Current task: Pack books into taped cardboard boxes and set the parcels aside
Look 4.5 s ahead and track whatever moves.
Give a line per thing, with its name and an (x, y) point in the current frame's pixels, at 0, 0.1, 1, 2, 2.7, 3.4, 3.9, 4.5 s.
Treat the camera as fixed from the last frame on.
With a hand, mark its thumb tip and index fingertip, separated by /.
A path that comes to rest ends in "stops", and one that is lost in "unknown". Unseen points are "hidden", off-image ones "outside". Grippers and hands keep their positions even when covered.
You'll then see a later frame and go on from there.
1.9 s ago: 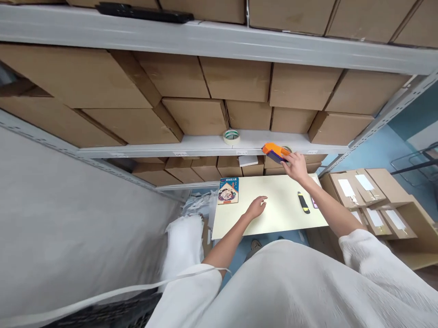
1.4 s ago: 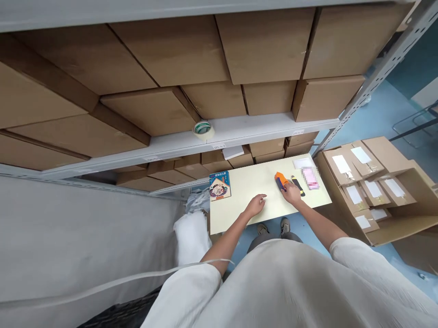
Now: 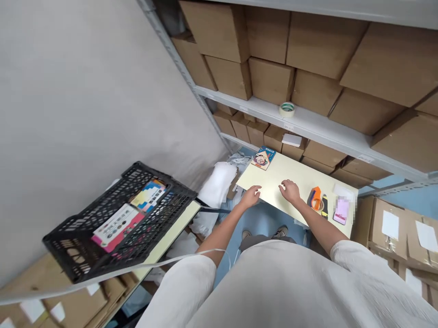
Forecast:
translucent white foam sheet: hidden hidden hidden (238, 175) (238, 175) (229, 173) (244, 169) (267, 185)
left hand: (258, 193)/(263, 188) (252, 195)/(256, 190) (220, 194)/(223, 187) (230, 184)/(229, 182) (229, 184)/(227, 179) (226, 177)/(226, 172) (238, 172)/(240, 166) (262, 189)/(265, 181)
right hand: (281, 186)/(282, 185) (274, 186)/(275, 186) (228, 179)/(229, 180) (230, 176)/(229, 177) (226, 177)/(226, 177) (229, 164)/(227, 164) (254, 168)/(254, 166) (287, 195)/(285, 191)

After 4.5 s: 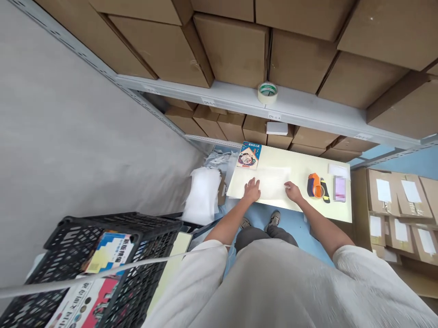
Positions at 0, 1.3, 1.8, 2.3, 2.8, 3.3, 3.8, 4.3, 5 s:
blue illustrated book: (249, 156) (249, 156) (252, 155) (255, 153) (258, 151) (264, 175) stops
translucent white foam sheet: (261, 183) (262, 186) (262, 186) (262, 186) (262, 186) (262, 186) (262, 186) (262, 186) (275, 184)
left hand: (259, 191)/(259, 180) (244, 185)/(248, 169) (244, 185)/(248, 168) (244, 184)/(247, 167) (245, 188)/(251, 176) (248, 181)/(253, 171) (255, 182)/(257, 171) (257, 188)/(260, 177) (261, 192)/(267, 180)
right hand: (288, 189)/(284, 185) (254, 162)/(255, 162) unknown

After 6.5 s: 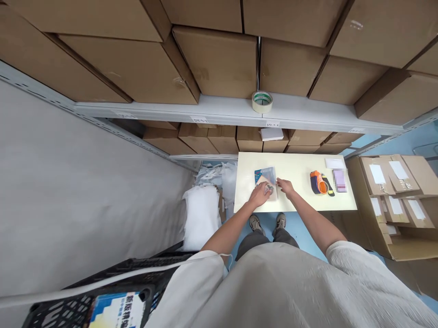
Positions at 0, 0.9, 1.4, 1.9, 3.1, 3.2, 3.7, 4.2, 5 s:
blue illustrated book: (266, 181) (251, 183) (253, 183) (260, 182) (269, 182) stops
translucent white foam sheet: (269, 181) (252, 183) (254, 183) (261, 182) (269, 182) stops
black and yellow utility knife: (328, 186) (328, 186) (328, 186) (328, 186) (326, 182) (326, 182) (327, 182) (304, 182) (262, 181)
left hand: (270, 190)/(269, 184) (245, 186)/(245, 184) (246, 186)/(244, 182) (251, 188)/(252, 185) (296, 193)/(298, 188) (297, 193)/(298, 188) (298, 193)/(299, 189) (294, 191)/(296, 187) (248, 200)/(250, 194)
right hand: (276, 178)/(276, 184) (262, 188)/(263, 188) (263, 188)/(264, 186) unknown

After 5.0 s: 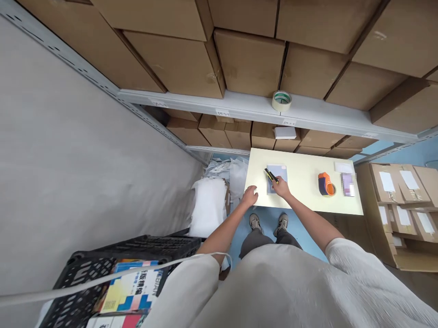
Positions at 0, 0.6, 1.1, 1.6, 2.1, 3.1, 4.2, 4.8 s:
black and yellow utility knife: (272, 177) (266, 176) (268, 195) (274, 189) (291, 185) (342, 115) (347, 117) (347, 117)
left hand: (256, 194)/(258, 188) (253, 198)/(255, 191) (252, 198)/(256, 192) (252, 198)/(255, 193) (259, 193)/(262, 189) (286, 182)/(286, 177) (271, 186)/(268, 178) (264, 180)/(261, 172)
right hand: (272, 179)/(273, 179) (266, 179)/(270, 179) (270, 200)/(272, 198) (276, 191)/(278, 197) (289, 187)/(290, 187) (345, 121)/(343, 116) (284, 183)/(287, 180) (276, 179)/(279, 177)

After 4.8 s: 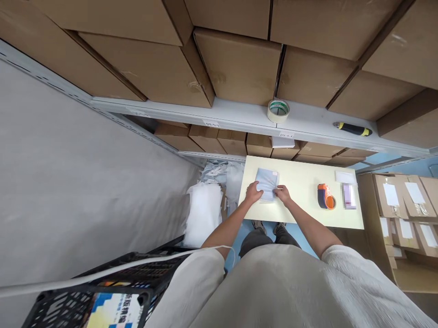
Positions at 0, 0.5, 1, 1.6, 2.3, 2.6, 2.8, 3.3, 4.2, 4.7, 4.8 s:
blue illustrated book: (267, 184) (271, 185) (269, 186) (252, 171) (255, 173) (255, 172) (262, 174) stops
translucent white foam sheet: (267, 184) (271, 185) (269, 186) (252, 171) (255, 173) (255, 172) (262, 174) stops
left hand: (261, 192)/(258, 182) (267, 194)/(264, 184) (267, 195)/(264, 184) (249, 181)/(246, 172) (251, 182)/(249, 172) (253, 182)/(250, 173) (255, 183)/(254, 173) (258, 201)/(255, 189) outside outside outside
right hand: (273, 190)/(277, 188) (277, 187)/(281, 188) (276, 189)/(280, 186) (257, 175)/(262, 172) unknown

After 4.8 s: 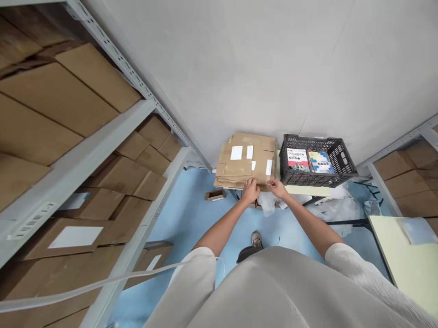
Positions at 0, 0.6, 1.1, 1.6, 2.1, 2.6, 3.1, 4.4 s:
flattened cardboard box: (257, 160) (256, 162) (255, 157) (258, 147) (287, 152) (292, 157) (319, 157) (414, 240)
left hand: (257, 188)/(259, 180) (251, 185)/(252, 175) (252, 179)/(252, 173) (254, 175)/(251, 169) (265, 171)/(263, 165) (271, 166)/(267, 157) (295, 163)/(300, 154) (397, 237)/(390, 231)
right hand: (269, 186)/(266, 184) (265, 183)/(266, 179) (264, 173)/(263, 174) (281, 156)/(279, 156) (317, 162)/(314, 162) unknown

